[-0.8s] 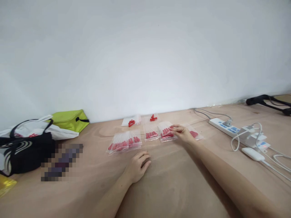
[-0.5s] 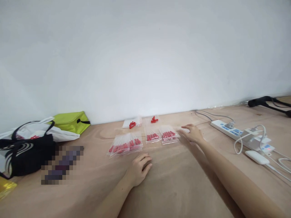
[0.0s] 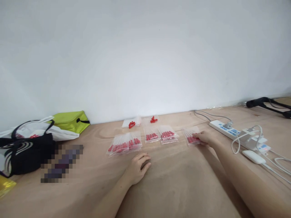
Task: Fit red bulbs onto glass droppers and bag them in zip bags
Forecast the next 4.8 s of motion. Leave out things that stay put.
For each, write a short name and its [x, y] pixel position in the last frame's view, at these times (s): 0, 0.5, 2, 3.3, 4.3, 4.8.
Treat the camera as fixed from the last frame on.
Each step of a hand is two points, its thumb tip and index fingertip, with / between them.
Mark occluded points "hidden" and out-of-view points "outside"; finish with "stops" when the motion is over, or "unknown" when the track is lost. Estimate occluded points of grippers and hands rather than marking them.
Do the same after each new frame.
stack of zip bags with red-bulb droppers: [192, 137] [157, 147] [155, 147] [152, 148] [158, 147] [186, 129]
left hand: [149, 163]/[151, 160] [145, 159]/[147, 148] [148, 155]/[150, 157] [150, 155]/[152, 155] [150, 156]/[152, 148] [163, 142]/[160, 135]
right hand: [191, 135]/[196, 138] [157, 146]/[159, 144] [166, 152]/[165, 154] [164, 153]/[161, 155] [168, 150]/[160, 146] [191, 132]/[189, 132]

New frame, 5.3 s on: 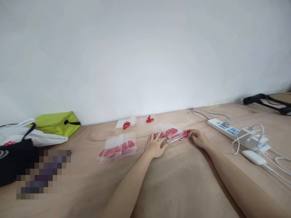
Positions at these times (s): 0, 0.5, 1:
left hand: [167, 146]/[166, 139] [149, 147]/[147, 136] [113, 148]/[118, 143]
right hand: [194, 138]/[188, 139] [176, 137]/[173, 134] [158, 142]/[156, 136]

